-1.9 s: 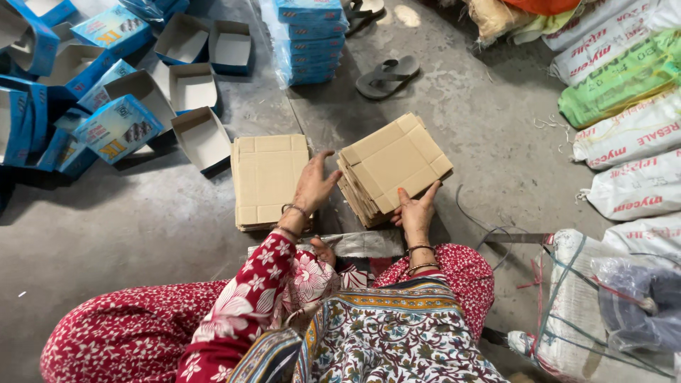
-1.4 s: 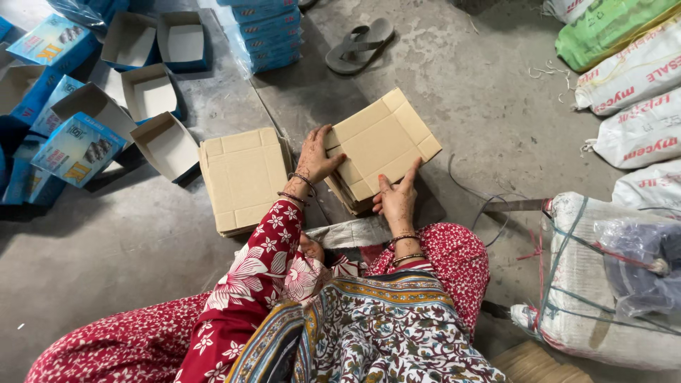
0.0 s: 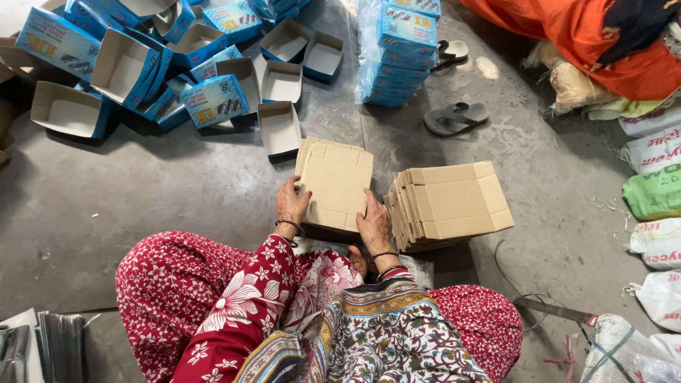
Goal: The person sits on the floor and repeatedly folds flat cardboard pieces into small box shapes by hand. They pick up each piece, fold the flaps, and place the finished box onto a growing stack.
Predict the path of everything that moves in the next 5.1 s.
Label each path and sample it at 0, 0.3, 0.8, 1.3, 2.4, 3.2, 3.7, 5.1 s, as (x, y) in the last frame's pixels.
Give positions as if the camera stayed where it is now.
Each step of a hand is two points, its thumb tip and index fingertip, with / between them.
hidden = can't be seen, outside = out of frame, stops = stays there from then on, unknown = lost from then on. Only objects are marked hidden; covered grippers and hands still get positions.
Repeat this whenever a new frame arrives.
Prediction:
bunch of flat brown cardboard blanks: (335, 186) (334, 185) (376, 217) (394, 227) (384, 302) (387, 300) (398, 274) (377, 295)
left hand: (313, 189)/(300, 170) (313, 183)/(301, 174) (341, 223)/(334, 194) (339, 242)/(328, 206) (362, 243)/(366, 225) (358, 244)/(355, 227) (341, 224)/(350, 205) (350, 234)/(352, 233)
right hand: (358, 213)/(366, 186) (361, 211)/(377, 181) (398, 218)/(401, 202) (394, 243)/(421, 226) (417, 267)/(418, 233) (419, 257)/(423, 255) (439, 245)/(434, 234) (402, 270)/(413, 259)

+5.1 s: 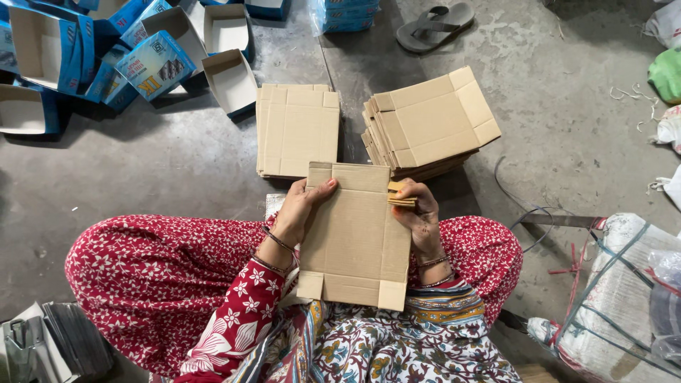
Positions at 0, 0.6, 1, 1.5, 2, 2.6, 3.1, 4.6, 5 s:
bunch of flat brown cardboard blanks: (355, 236) (362, 234) (353, 231) (357, 231) (344, 202) (441, 118) stops
left hand: (333, 181)/(336, 180) (331, 192)/(326, 184) (326, 183)/(325, 177) (327, 179)/(328, 169) (301, 162)/(301, 149) (301, 168)/(305, 161) (298, 166)/(296, 157) (293, 149)/(272, 135) (292, 146)/(266, 134)
right hand: (392, 209)/(402, 195) (402, 197)/(407, 181) (385, 207)/(395, 179) (390, 196)/(394, 178) (390, 191)/(382, 176) (448, 146)/(457, 140) (449, 144)/(503, 140) (342, 180)/(351, 153) (339, 180)/(346, 151)

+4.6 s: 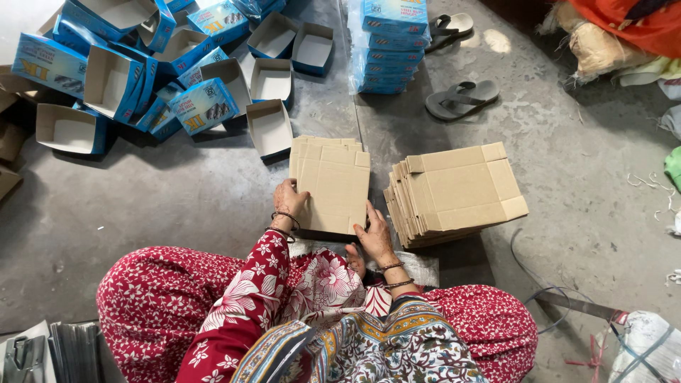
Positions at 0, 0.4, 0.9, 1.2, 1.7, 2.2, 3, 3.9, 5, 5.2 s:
bunch of flat brown cardboard blanks: (332, 188) (330, 186) (329, 184) (338, 171) (343, 193) (410, 229) (374, 288) stops
left hand: (312, 190)/(294, 174) (312, 187)/(288, 172) (310, 183)/(292, 176) (308, 181)/(302, 162) (309, 183)/(310, 165) (363, 247)/(368, 195) (333, 226)/(330, 178) (354, 236)/(356, 208) (348, 218)/(347, 205) (344, 236)/(337, 235)
right hand: (356, 226)/(367, 200) (353, 226)/(364, 198) (353, 226)/(365, 196) (361, 211)/(371, 193) (364, 204)/(369, 188) (404, 211)/(408, 193) (405, 250)/(406, 206) (411, 246)/(420, 207) (409, 229)/(417, 226) (409, 234)/(417, 229)

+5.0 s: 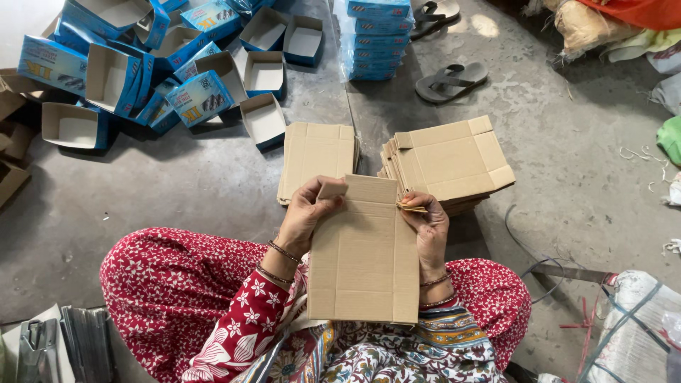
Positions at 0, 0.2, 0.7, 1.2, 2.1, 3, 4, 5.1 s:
bunch of flat brown cardboard blanks: (364, 250) (365, 252) (383, 199) (331, 151) (360, 243) (364, 247) (457, 158) (455, 159)
left hand: (342, 198)/(342, 187) (340, 217)/(333, 216) (328, 184)/(326, 155) (290, 175)/(287, 167) (335, 195)/(333, 180) (334, 189)/(339, 179) (320, 188)/(328, 181) (303, 185)/(285, 159)
right hand: (404, 209)/(411, 204) (404, 213)/(411, 208) (433, 195)/(430, 193) (386, 212)/(381, 193) (406, 213)/(411, 205) (408, 209)/(415, 200) (450, 195)/(489, 193) (334, 217)/(342, 185)

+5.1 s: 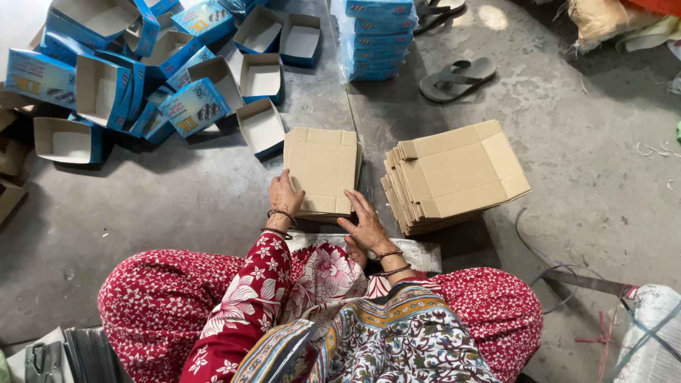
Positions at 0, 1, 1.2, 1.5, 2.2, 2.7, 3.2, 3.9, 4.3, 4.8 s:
bunch of flat brown cardboard blanks: (321, 171) (328, 187) (341, 180) (387, 193) (366, 268) (362, 267) (369, 266) (376, 278) (370, 188) (353, 207)
left hand: (305, 188)/(286, 162) (308, 181)/(300, 158) (309, 182)/(306, 166) (348, 217)/(344, 180) (338, 204)/(342, 195) (338, 201)/(342, 194) (338, 209)/(334, 192) (347, 227)/(338, 222) (349, 233)/(351, 221) (312, 199)/(311, 189)
right hand: (338, 221)/(345, 189) (353, 200)/(352, 188) (368, 198)/(367, 186) (388, 206)/(393, 193) (410, 231)/(414, 195) (402, 222)/(401, 200) (404, 213)/(406, 207) (399, 209)/(395, 202) (416, 204)/(419, 191) (391, 220)/(383, 201)

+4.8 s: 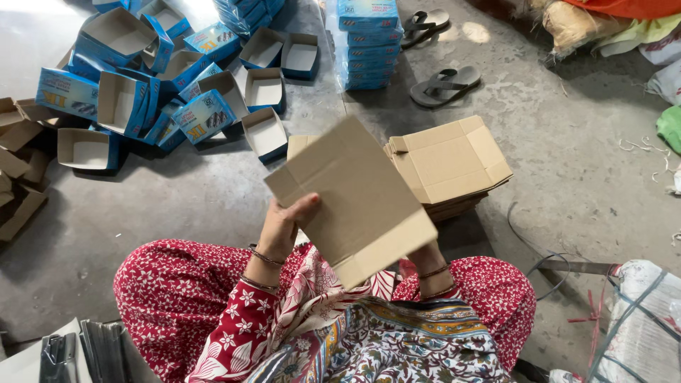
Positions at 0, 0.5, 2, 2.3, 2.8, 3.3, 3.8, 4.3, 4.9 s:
bunch of flat brown cardboard blanks: (351, 202) (357, 252) (354, 262) (386, 219) (450, 161) (456, 161) stops
bunch of flat brown cardboard blanks: (300, 147) (300, 147) (300, 147) (300, 147) (300, 147) (300, 147) (300, 147) (302, 132) (323, 213)
left hand: (312, 196)/(311, 189) (333, 206)/(336, 205) (329, 209)/(325, 209) (323, 195)/(324, 170) (320, 202)/(324, 187) (306, 203)/(307, 190) (304, 199)/(293, 178) (302, 203)/(296, 184) (297, 201)/(297, 179)
right hand: (388, 217)/(380, 200) (394, 218)/(394, 206) (390, 215)/(389, 213) (439, 194)/(440, 178) (490, 182)/(498, 170) (493, 182)/(552, 169) (344, 219)/(349, 188) (349, 210)/(356, 185) (354, 190)/(349, 182)

